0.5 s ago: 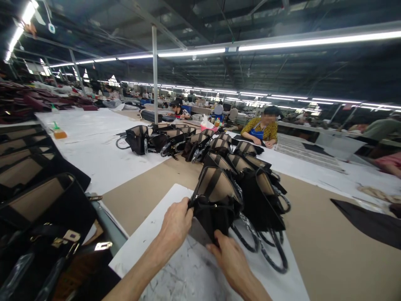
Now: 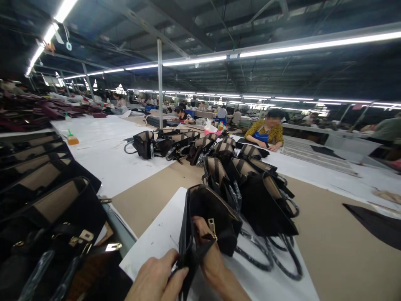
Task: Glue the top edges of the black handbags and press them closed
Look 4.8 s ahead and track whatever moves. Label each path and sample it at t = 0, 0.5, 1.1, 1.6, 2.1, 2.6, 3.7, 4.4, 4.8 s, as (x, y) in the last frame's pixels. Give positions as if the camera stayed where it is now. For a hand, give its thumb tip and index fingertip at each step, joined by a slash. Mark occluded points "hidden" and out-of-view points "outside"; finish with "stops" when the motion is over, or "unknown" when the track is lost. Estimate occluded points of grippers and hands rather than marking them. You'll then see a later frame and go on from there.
black handbag with tan lining and wrapped handles: (215, 217) (207, 230) (212, 236) (210, 235) (211, 232) (207, 232) (206, 228) (209, 227) (208, 224)

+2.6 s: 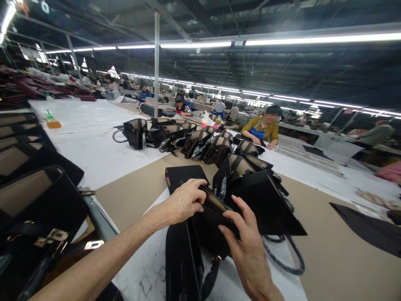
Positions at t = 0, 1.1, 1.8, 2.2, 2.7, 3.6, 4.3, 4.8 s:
black handbag with tan lining and wrapped handles: (199, 236) (199, 231) (202, 230) (201, 225) (199, 226) (202, 231) (241, 282) (241, 285)
left hand: (202, 209)/(199, 210) (202, 202)/(199, 206) (204, 193)/(200, 195) (205, 192)/(201, 192) (205, 189)/(203, 191) (189, 202)/(197, 183) (220, 227)/(223, 226) (227, 229)/(227, 228)
right hand: (228, 225)/(223, 217) (226, 221)/(219, 222) (233, 215)/(230, 218) (230, 209)/(228, 209) (222, 202)/(222, 207) (208, 197)/(210, 200) (243, 233)/(244, 233) (237, 223)/(241, 237)

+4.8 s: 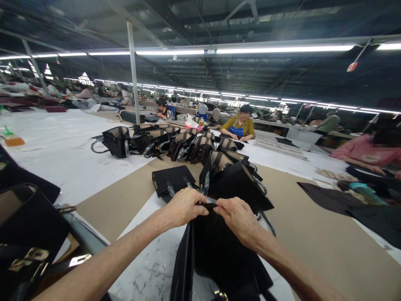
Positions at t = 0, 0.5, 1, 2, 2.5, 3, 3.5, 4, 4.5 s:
black handbag with tan lining and wrapped handles: (219, 253) (213, 249) (208, 242) (208, 243) (209, 235) stops
left hand: (207, 213)/(208, 213) (207, 210)/(203, 211) (182, 242)/(177, 214) (177, 221)/(180, 233) (178, 213)/(191, 209) (194, 210)/(196, 205) (200, 207)/(206, 201) (213, 203)/(208, 207) (210, 200)/(209, 206)
right hand: (217, 208)/(220, 218) (209, 206)/(208, 213) (228, 204)/(235, 212) (231, 206)/(237, 215) (230, 207)/(236, 215) (231, 207)/(238, 215) (230, 209)/(237, 218) (224, 209)/(228, 211) (215, 202)/(220, 208)

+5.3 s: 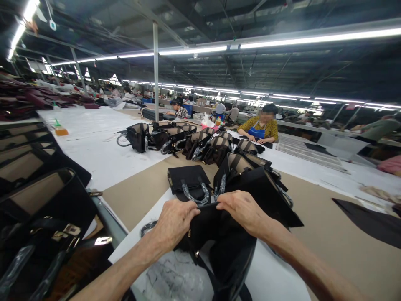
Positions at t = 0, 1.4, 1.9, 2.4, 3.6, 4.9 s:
black handbag with tan lining and wrapped handles: (221, 241) (207, 221) (226, 261) (245, 292) (234, 279) (230, 280)
left hand: (196, 209)/(194, 217) (193, 210)/(186, 194) (201, 239)/(205, 227) (225, 254)/(228, 252) (218, 253)/(218, 264) (217, 251)/(219, 260)

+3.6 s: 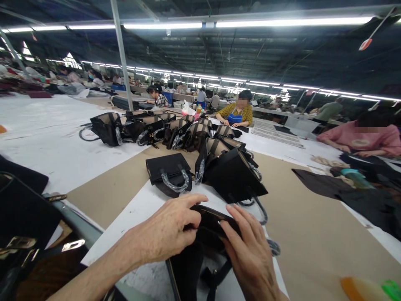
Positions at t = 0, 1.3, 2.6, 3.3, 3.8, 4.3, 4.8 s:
black handbag with tan lining and wrapped handles: (207, 249) (204, 251) (204, 231) (204, 230) (200, 228) (196, 227) (197, 230)
left hand: (192, 231)/(192, 240) (192, 229)/(192, 237) (188, 203)/(188, 209) (187, 204)/(189, 209) (187, 202)/(189, 208) (185, 201)/(188, 206) (184, 201)/(190, 194)
right hand: (231, 233)/(221, 226) (224, 246)/(208, 244) (237, 212)/(231, 210) (229, 206)/(228, 211) (219, 201)/(217, 200) (205, 196)/(205, 201) (197, 198)/(201, 207)

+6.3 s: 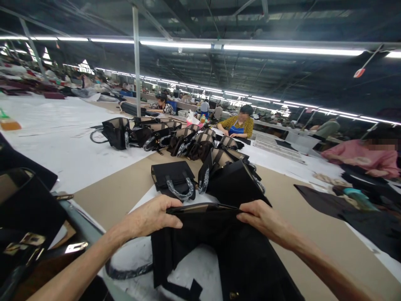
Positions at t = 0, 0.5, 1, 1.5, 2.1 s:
black handbag with tan lining and wrapped handles: (213, 242) (215, 250) (217, 252) stops
left hand: (180, 225)/(185, 224) (191, 223)/(202, 198) (221, 220)/(230, 215) (224, 221)/(229, 218) (224, 218)/(226, 221)
right hand: (241, 216)/(253, 224) (237, 225)/(252, 237) (241, 226)/(255, 238) stops

